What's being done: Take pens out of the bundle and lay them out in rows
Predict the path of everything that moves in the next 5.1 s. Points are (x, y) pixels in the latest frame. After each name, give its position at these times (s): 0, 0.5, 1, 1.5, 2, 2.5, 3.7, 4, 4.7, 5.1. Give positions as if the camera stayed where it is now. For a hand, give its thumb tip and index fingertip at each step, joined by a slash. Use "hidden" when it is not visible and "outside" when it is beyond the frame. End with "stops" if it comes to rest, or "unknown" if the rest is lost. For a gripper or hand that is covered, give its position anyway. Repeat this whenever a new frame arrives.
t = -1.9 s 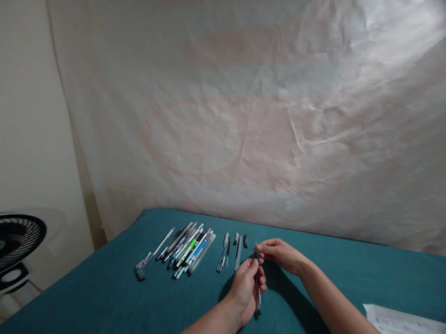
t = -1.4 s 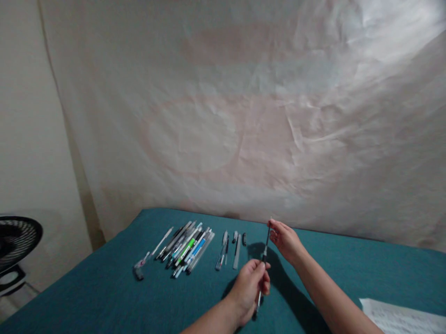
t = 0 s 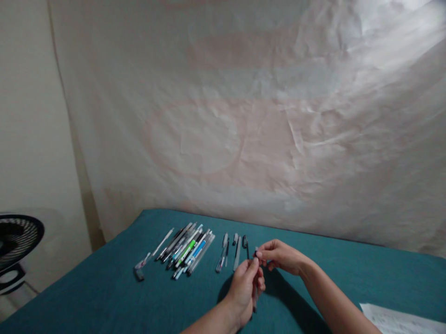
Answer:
dark clear pen barrel: (256, 280) (264, 251) (256, 258) stops
frosted gray pen: (202, 254) (202, 254) (202, 254) (209, 249) (216, 244) (222, 239) (274, 272) stops
left hand: (257, 258)/(260, 265) (276, 276)/(283, 294) (278, 281)/(287, 300) (217, 236)/(218, 239) (212, 244)/(211, 247) (222, 243)/(221, 244) (277, 267)/(281, 277) (275, 263)/(284, 279) (277, 264)/(289, 280) (279, 269)/(285, 282)
right hand: (260, 255)/(260, 260) (266, 234)/(265, 240) (256, 243)/(255, 246) (257, 246)/(254, 246) (258, 245)/(256, 245) (258, 241)/(257, 244) (273, 248)/(267, 251) (274, 248)/(267, 252) (278, 248)/(268, 256) (278, 247)/(270, 251)

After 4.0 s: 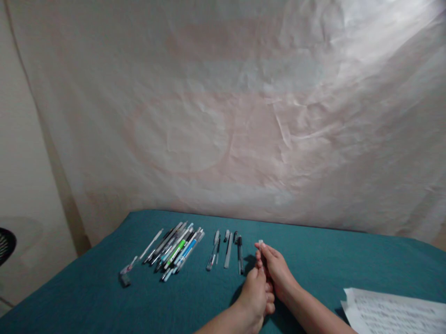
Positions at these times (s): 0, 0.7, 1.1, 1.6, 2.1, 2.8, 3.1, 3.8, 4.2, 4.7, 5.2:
frosted gray pen: (263, 269) (265, 271) (265, 269) (260, 298) (256, 299) (259, 294) (259, 291) (260, 291) (259, 279) (256, 259) (254, 258)
translucent pen cap: hidden hidden hidden (257, 259) (254, 261) (255, 242) (245, 238) stops
small black pen tip: hidden hidden hidden hidden hidden hidden hidden (267, 325) (277, 305) hidden hidden
left hand: (263, 258)/(271, 273) (265, 260)/(277, 274) (266, 264)/(272, 276) (258, 258)/(263, 268) (256, 255)/(261, 270) (254, 258)/(264, 268) (259, 264)/(263, 264) (257, 261)/(263, 264) (250, 257)/(254, 261) (257, 260)/(263, 257) (255, 259)/(257, 257)
right hand: (262, 243)/(256, 248) (266, 243)/(257, 252) (266, 242)/(258, 247) (258, 250)/(253, 261) (256, 253)/(259, 269) (256, 237)/(252, 242) (244, 233)/(247, 234) (258, 243)/(256, 251) (271, 271)/(271, 294) (273, 275)/(271, 293) (273, 275)/(273, 293)

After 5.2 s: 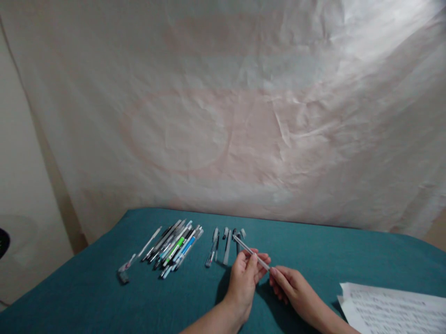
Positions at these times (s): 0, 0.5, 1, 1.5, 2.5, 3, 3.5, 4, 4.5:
small black pen tip: hidden hidden hidden hidden hidden (273, 270) (274, 270) (275, 254) hidden
right hand: (272, 270)/(271, 288) (274, 268)/(272, 285) (273, 271)/(273, 283) (275, 269)/(273, 280) (275, 273)/(271, 279) (272, 276)/(268, 270) (274, 275)/(269, 269) (278, 259)/(272, 255) (249, 236)/(245, 236)

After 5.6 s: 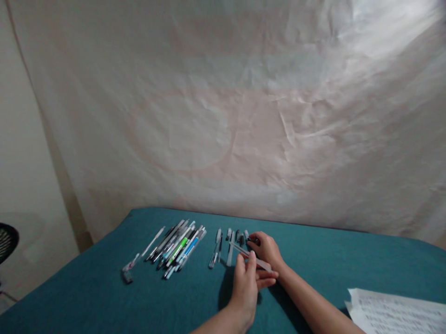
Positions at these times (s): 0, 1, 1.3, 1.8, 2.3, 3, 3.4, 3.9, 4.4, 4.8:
frosted gray pen: (251, 257) (253, 257) (246, 255) (246, 255) (247, 256) (263, 248) (257, 246) (258, 250) stops
thin black ink refill: hidden (273, 272) (284, 284) (269, 254) (253, 252) (252, 248) stops
blue and white pen: (190, 247) (190, 247) (190, 247) (190, 247) (190, 247) (190, 247) (190, 247) (190, 247) (190, 247) (205, 251)
left hand: (252, 254)/(256, 256) (258, 255)/(258, 259) (251, 255)/(254, 259) (249, 254)/(252, 262) (251, 254)/(254, 261) (260, 258)/(264, 262) (259, 258)/(263, 260) (260, 259)/(266, 263) (266, 258)/(266, 257) (204, 236)/(202, 233)
right hand: (250, 243)/(249, 240) (276, 277)/(268, 271) (308, 302)/(309, 311) (282, 268)/(279, 273) (260, 265)/(255, 268) (261, 234)/(261, 244) (255, 239)/(257, 245) (259, 249)/(258, 254) (266, 269)/(267, 277) (268, 271)/(265, 275)

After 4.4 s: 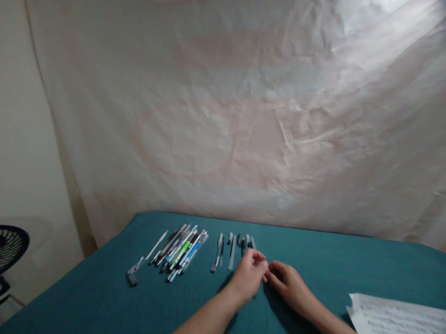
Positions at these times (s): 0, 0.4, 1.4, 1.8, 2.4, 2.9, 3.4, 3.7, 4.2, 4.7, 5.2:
blue and white pen: (193, 252) (207, 255) (257, 266) (290, 293) (283, 283) (281, 287) stops
gray pen grip section: hidden hidden (261, 239) (286, 258) stops
left hand: (266, 261)/(267, 260) (206, 239)/(205, 237) (261, 251)/(259, 260) (287, 269)/(288, 278) (283, 271)/(281, 280) (282, 271)/(282, 279) unknown
right hand: (266, 272)/(267, 281) (268, 275)/(266, 279) (272, 262)/(269, 273) (290, 251)/(287, 266) (286, 252)/(288, 267) (286, 253)/(279, 257) (286, 252)/(285, 264) (286, 252)/(279, 256) stops

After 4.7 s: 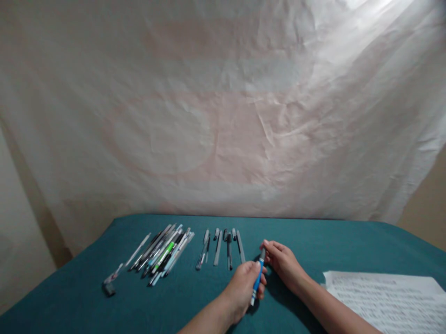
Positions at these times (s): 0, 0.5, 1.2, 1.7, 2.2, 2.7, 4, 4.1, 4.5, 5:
blue and white pen: (258, 278) (258, 278) (258, 278) (259, 277) (258, 277) (259, 277) (257, 290) (255, 289) (253, 287) (252, 284)
gray pen grip section: (263, 252) (264, 252) (264, 252) (264, 251) (264, 251) (265, 252) (262, 248) (257, 246) (245, 239) (240, 240)
left hand: (259, 261)/(265, 271) (259, 261)/(266, 272) (258, 260)/(266, 271) (258, 260)/(266, 271) (258, 260)/(266, 270) (259, 261)/(267, 272) (261, 264)/(262, 266) (258, 262)/(259, 265) (253, 260)/(256, 264) (251, 259)/(254, 263)
right hand: (266, 243)/(264, 250) (266, 243)/(262, 249) (269, 243)/(264, 246) (265, 243)/(264, 251) (268, 243)/(261, 243) (268, 242)/(263, 246) (260, 236)/(260, 236) (252, 235)/(255, 236) (240, 230)/(245, 234) (252, 238)/(249, 246)

